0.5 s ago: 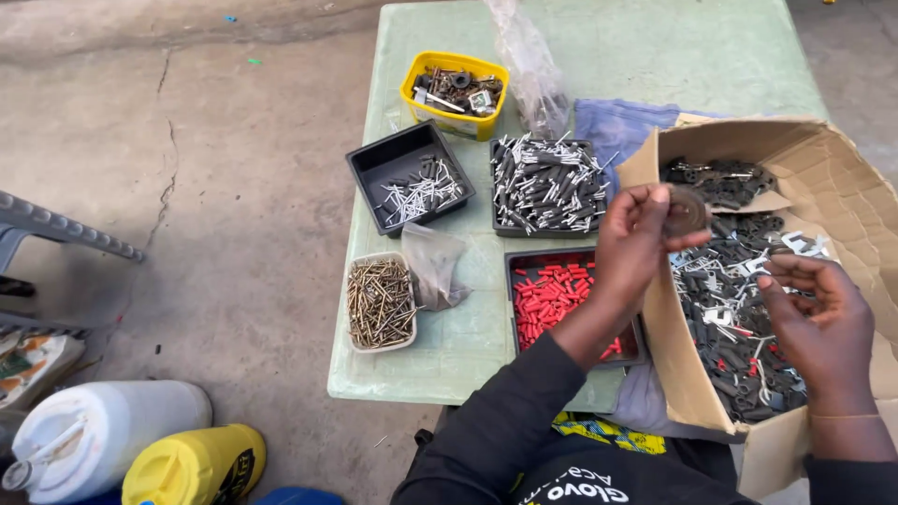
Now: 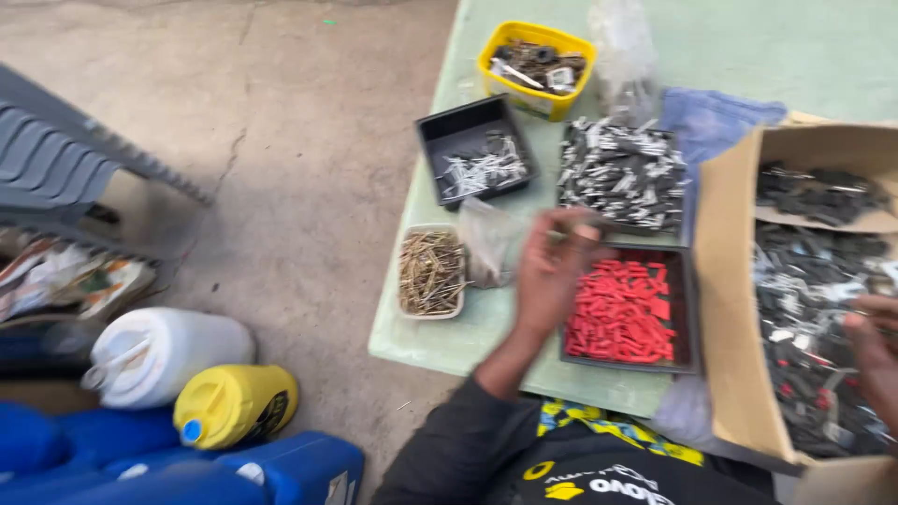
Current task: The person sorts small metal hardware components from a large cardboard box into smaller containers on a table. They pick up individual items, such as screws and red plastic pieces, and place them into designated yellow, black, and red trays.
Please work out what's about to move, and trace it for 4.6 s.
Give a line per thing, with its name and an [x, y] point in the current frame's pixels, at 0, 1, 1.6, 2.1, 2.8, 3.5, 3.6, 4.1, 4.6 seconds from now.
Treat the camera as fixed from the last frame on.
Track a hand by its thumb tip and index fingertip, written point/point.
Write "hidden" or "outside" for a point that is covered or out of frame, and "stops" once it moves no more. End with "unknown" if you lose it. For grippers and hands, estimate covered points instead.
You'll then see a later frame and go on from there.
brown round metal disc: [577, 229] [549, 72] stops
left hand: [591, 232]/[586, 219] [878, 288]/outside [840, 164]/[861, 172] [811, 143]/[844, 148] [818, 145]/[851, 152] [819, 145]/[852, 152] [817, 143]/[852, 151] [799, 140]/[839, 147] [814, 142]/[847, 151]

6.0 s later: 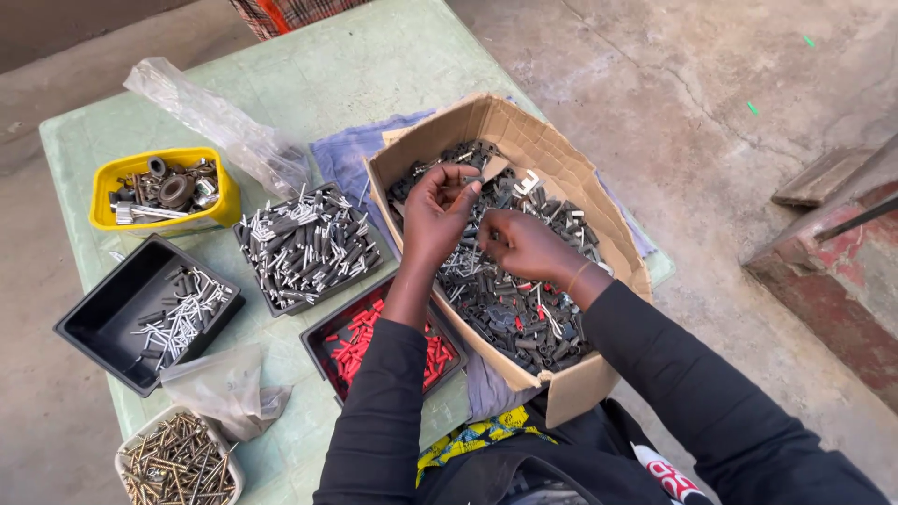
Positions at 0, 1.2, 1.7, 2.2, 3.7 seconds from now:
thin metal screw: hidden [502, 185] [497, 190] [505, 188] [543, 206]
left hand: [475, 183]/[473, 168] [491, 206]/[490, 192] [490, 214]/[489, 199] [495, 213]/[495, 198] [469, 186]/[473, 202]
right hand: [488, 242]/[480, 241] [507, 182]/[499, 173] [498, 186]/[490, 180] [505, 183]/[499, 175] [541, 204]/[531, 189]

